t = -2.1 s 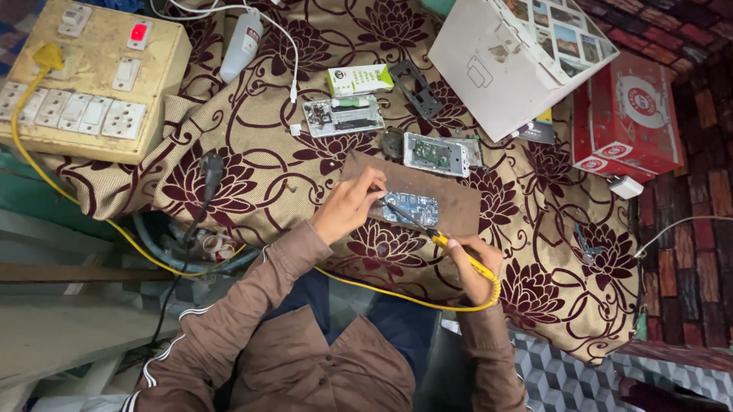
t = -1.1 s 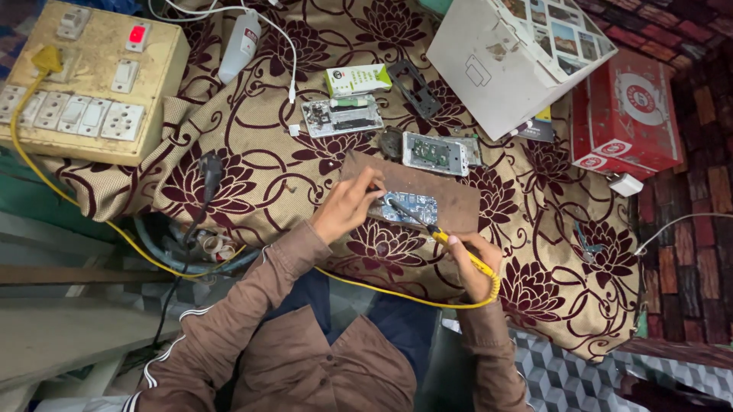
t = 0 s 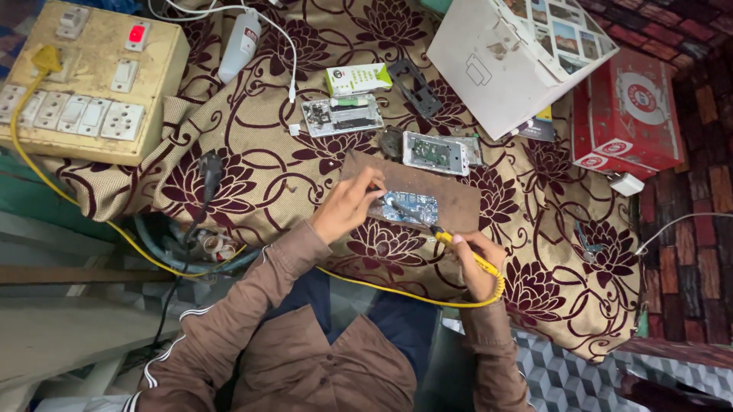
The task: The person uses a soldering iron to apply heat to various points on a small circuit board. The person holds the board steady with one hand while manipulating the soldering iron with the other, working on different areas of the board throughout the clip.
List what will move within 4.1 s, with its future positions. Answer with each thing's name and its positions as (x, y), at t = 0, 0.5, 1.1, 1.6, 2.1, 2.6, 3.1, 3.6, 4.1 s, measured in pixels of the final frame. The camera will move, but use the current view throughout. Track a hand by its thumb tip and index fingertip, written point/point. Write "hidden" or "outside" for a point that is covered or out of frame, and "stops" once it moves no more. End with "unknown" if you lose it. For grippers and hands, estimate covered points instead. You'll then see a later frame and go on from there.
yellow soldering iron: (446, 237) (443, 237) (444, 234) (442, 236) (444, 238) (463, 237) (462, 242) (455, 244) (452, 241)
left hand: (375, 192)/(379, 174) (375, 192)/(380, 172) (373, 191)/(378, 167) (375, 191)/(378, 174) (377, 192)/(378, 176) (375, 192)/(380, 174) (375, 192)/(373, 160) (376, 191)/(379, 176) (376, 191)/(378, 175)
right hand: (456, 238)/(451, 236) (454, 238)/(451, 236) (453, 239)/(449, 239) (453, 239)/(449, 238) (454, 240)/(449, 238) (476, 239)/(469, 240) (476, 242)/(468, 242) (468, 244)/(462, 246) (466, 241)/(458, 241)

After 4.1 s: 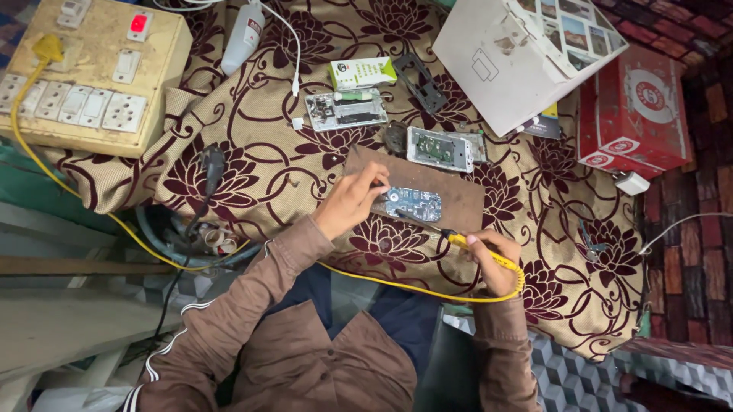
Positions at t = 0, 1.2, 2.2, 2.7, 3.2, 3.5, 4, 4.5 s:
yellow soldering iron: (457, 239) (457, 222) (456, 231) stops
right hand: (471, 240)/(463, 239) (470, 220)/(464, 221) (470, 231)/(461, 230) stops

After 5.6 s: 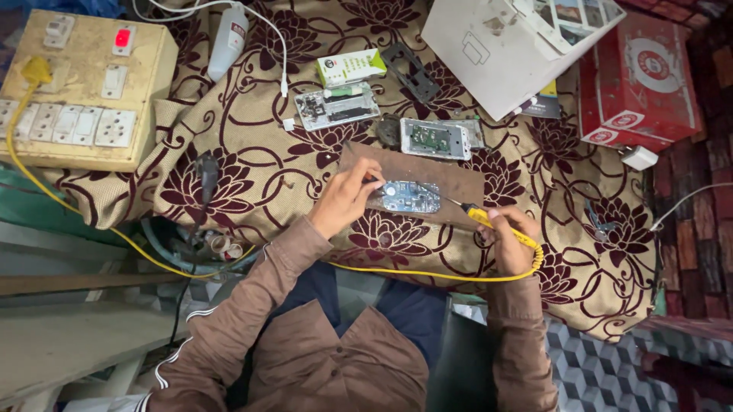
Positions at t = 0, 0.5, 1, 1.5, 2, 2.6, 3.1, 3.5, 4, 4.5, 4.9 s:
yellow soldering iron: (479, 215) (458, 220) (453, 220) (451, 219) (449, 221) (454, 213) (455, 213) (456, 216) (450, 221) (454, 218) (455, 218)
right hand: (492, 214)/(484, 215) (472, 222)/(465, 221) (464, 220)/(459, 218) (463, 220)/(457, 218) (461, 221)/(454, 219) (467, 215)/(460, 215) stops

